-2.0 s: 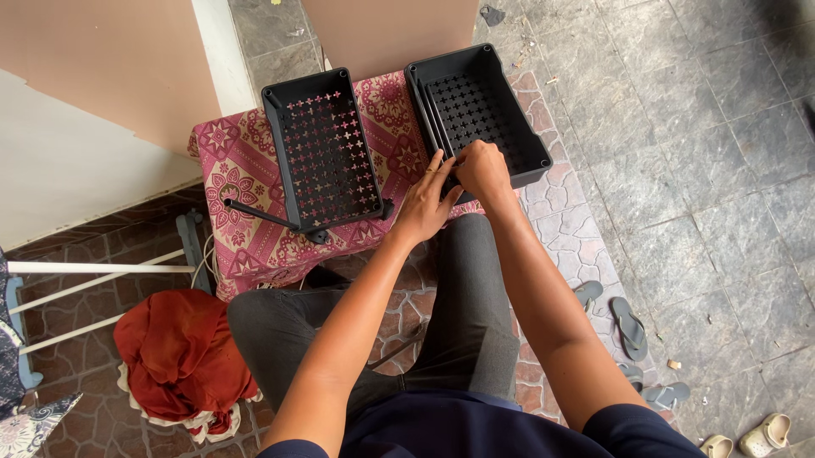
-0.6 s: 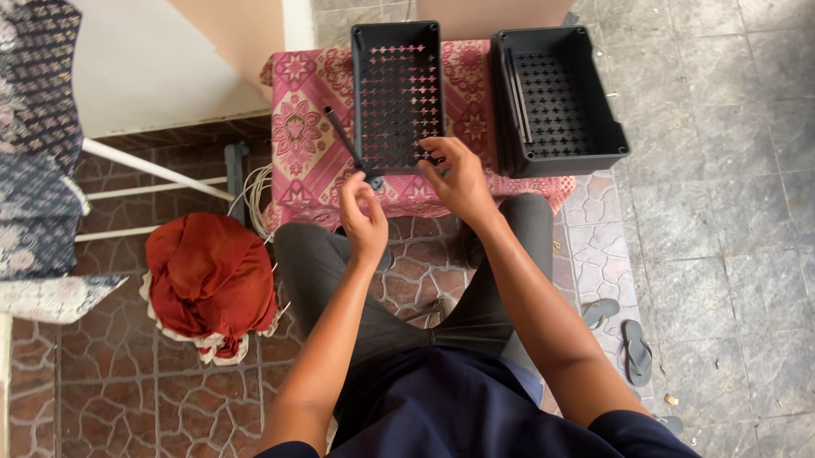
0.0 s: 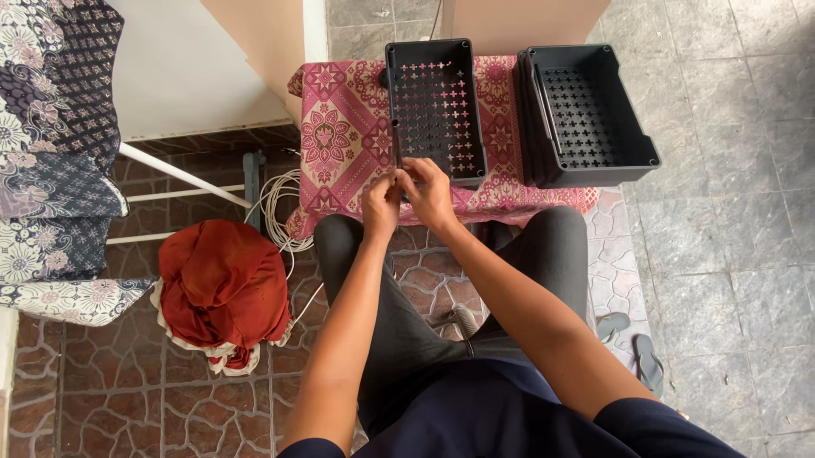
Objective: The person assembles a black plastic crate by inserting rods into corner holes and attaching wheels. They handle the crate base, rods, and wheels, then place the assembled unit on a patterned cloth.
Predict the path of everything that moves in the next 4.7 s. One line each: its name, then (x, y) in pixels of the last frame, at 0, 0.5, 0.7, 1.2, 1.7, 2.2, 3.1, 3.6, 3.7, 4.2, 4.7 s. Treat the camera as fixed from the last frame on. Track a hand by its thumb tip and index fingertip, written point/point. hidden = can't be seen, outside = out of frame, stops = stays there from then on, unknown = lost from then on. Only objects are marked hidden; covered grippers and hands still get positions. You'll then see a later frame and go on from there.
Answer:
black metal rod: (397, 150) (409, 151) (409, 149) (411, 152) (413, 151) (415, 153) (414, 147) (414, 148) (413, 144) (409, 149) (410, 153)
left hand: (401, 179)/(398, 170) (407, 184)/(406, 180) (406, 185)/(407, 183) (409, 184)/(408, 174) (411, 186)/(411, 183) (410, 190)/(409, 187) (413, 186)/(412, 178) (411, 187)/(410, 184) (409, 187)/(409, 183) (408, 184)/(411, 173) (412, 186)/(409, 173)
right hand: (398, 171)/(403, 158) (400, 153)/(400, 160) (396, 145)/(401, 170) (403, 153)/(406, 164) (395, 144)/(407, 173) (403, 150)/(405, 173) (394, 149)/(409, 176) (396, 145)/(407, 170) (394, 146)/(406, 173) (399, 164)/(405, 160) (404, 168)/(403, 154)

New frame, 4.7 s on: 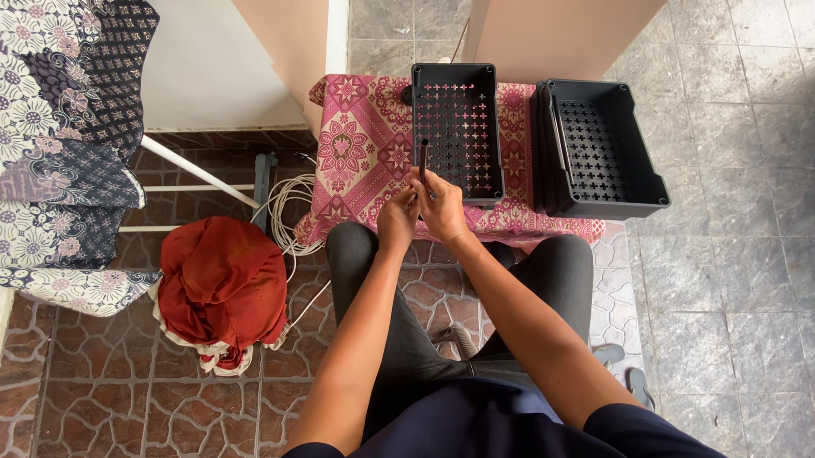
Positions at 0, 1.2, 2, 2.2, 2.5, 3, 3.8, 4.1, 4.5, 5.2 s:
black metal rod: (423, 168) (411, 171) (465, 203) (478, 202) (518, 190) (604, 148) (570, 140) stops
left hand: (420, 199)/(418, 186) (409, 169)/(373, 137) (466, 189)/(453, 158) (475, 175)/(470, 146) (523, 183)/(499, 139) (570, 178)/(561, 161) (565, 190)/(558, 162) (565, 190)/(558, 161) (490, 210)/(478, 180) (466, 204)/(460, 203)
right hand: (415, 181)/(414, 167) (439, 214)/(432, 202) (496, 258)/(492, 253) (505, 269)/(494, 266) (535, 255)/(533, 244) (607, 200)/(614, 189) (571, 181)/(575, 172) (578, 175)/(580, 166) (590, 173)/(591, 166) (475, 220)/(493, 197)

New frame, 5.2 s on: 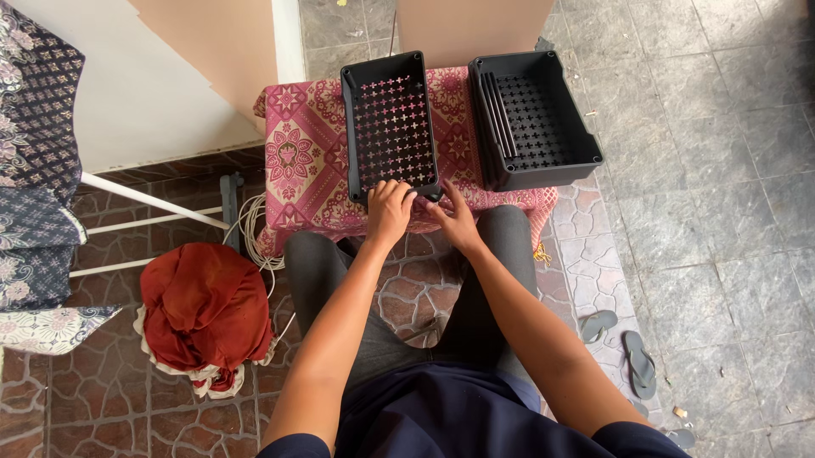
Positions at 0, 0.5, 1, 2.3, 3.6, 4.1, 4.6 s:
black perforated crate base: (390, 127) (355, 116) (371, 144) (373, 137) (355, 123) (364, 110) (377, 108)
black caster wheel: (434, 197) (400, 162) (350, 184) (351, 198) (403, 162) (412, 164) (422, 167)
black caster wheel: hidden (374, 49) (370, 56) (322, 71) (386, 53) (397, 55) (414, 59)
left hand: (415, 191)/(409, 191) (361, 180)/(358, 181) (325, 206)/(339, 190) (420, 221)/(410, 181) (355, 131)/(362, 137) (377, 136)/(380, 145) (389, 136)/(390, 154)
right hand: (430, 206)/(446, 180) (412, 213)/(432, 175) (419, 203)/(418, 189) (417, 202)/(420, 182) (390, 174)/(388, 158) (391, 167)/(399, 162) (403, 169)/(408, 166)

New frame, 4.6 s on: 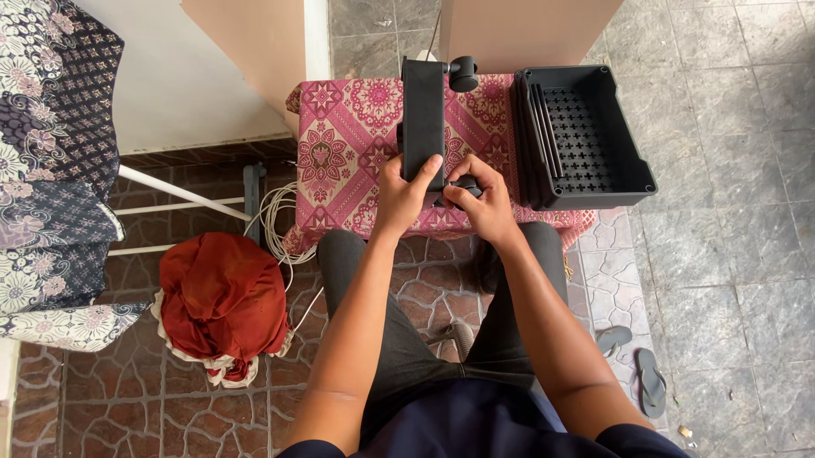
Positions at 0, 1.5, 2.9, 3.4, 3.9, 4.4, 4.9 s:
black caster wheel: (462, 74) (451, 73) (448, 71) (451, 73) (447, 71) (450, 73) (443, 70)
left hand: (437, 157)/(435, 174) (426, 157)/(427, 175) (417, 156)/(424, 166) stops

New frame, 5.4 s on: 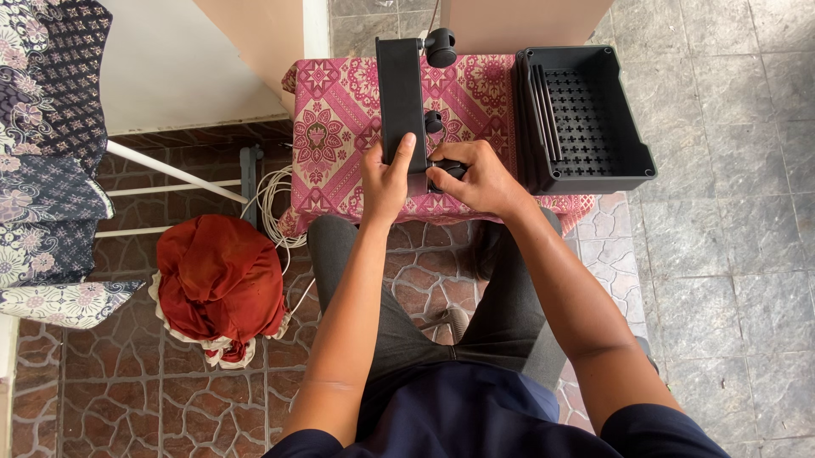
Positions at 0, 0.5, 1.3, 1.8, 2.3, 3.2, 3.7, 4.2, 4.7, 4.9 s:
black perforated crate base: (401, 104) (383, 110) (394, 111) (394, 109) (402, 109) (393, 95) (442, 86) (456, 89) stops
black caster wheel: (450, 169) (461, 164) (448, 175) (445, 179) (483, 168) (496, 161) (519, 143) (563, 133) (572, 141) (569, 140)
black caster wheel: (441, 48) (416, 43) (431, 47) (432, 46) (441, 44) (424, 37) (481, 31) (499, 38) stops
left hand: (408, 137)/(416, 153) (389, 137)/(399, 147) (402, 135)/(407, 152) (403, 136)/(404, 155) (408, 136)/(410, 154) (427, 144)/(425, 130) (479, 141)/(475, 128) (485, 153)/(492, 146) stops
right hand: (431, 174)/(434, 166) (438, 169)/(445, 168) (433, 181)/(434, 162) (439, 173)/(435, 157) (476, 166)/(470, 137) (482, 164)/(480, 138) (501, 150)/(509, 115) (539, 139)/(560, 118) (558, 140)/(575, 136) (580, 137)/(577, 135)

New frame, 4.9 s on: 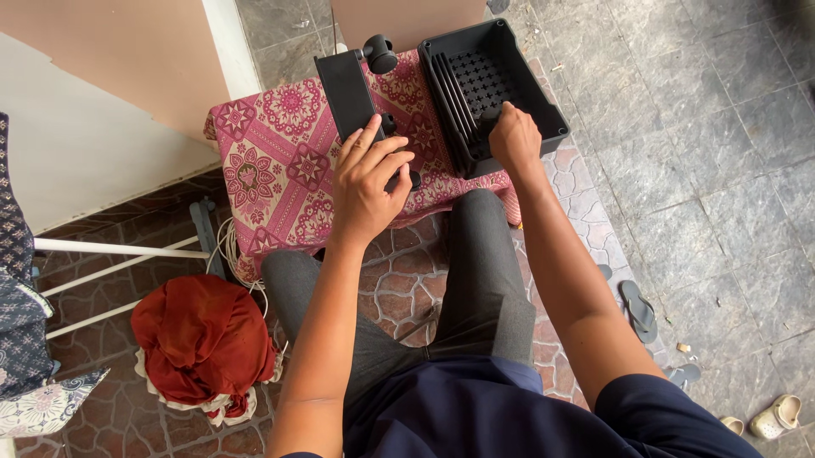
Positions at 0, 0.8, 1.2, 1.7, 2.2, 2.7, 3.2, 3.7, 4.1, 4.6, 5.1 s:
black perforated crate base: (352, 112) (356, 115) (350, 123) (343, 125) (362, 156) (363, 199) (361, 205) (364, 218) (364, 221) (372, 224) (370, 228)
black caster wheel: (489, 122) (482, 99) stops
black caster wheel: (378, 55) (380, 57) (373, 65) (357, 55) (389, 92) (381, 132) (383, 138) (385, 157) (390, 159) (393, 159) (395, 153)
left hand: (405, 162)/(408, 157) (407, 164)/(407, 161) (396, 158)/(398, 137) (373, 158)/(369, 151) (389, 197)/(386, 190) (348, 140)/(349, 148) (348, 143)/(350, 148) (350, 155)/(351, 168) (358, 157)/(364, 187) (362, 164)/(366, 185) (345, 172)/(360, 185)
right hand: (504, 114)/(502, 113) (471, 130)/(478, 129) (420, 167)/(415, 141) (390, 172)/(380, 152) (397, 112)/(406, 79) (365, 129)/(372, 138) (374, 151)/(371, 139) (367, 157)/(369, 159) (373, 164)/(374, 165) (378, 172)/(379, 169) (373, 171)/(378, 165)

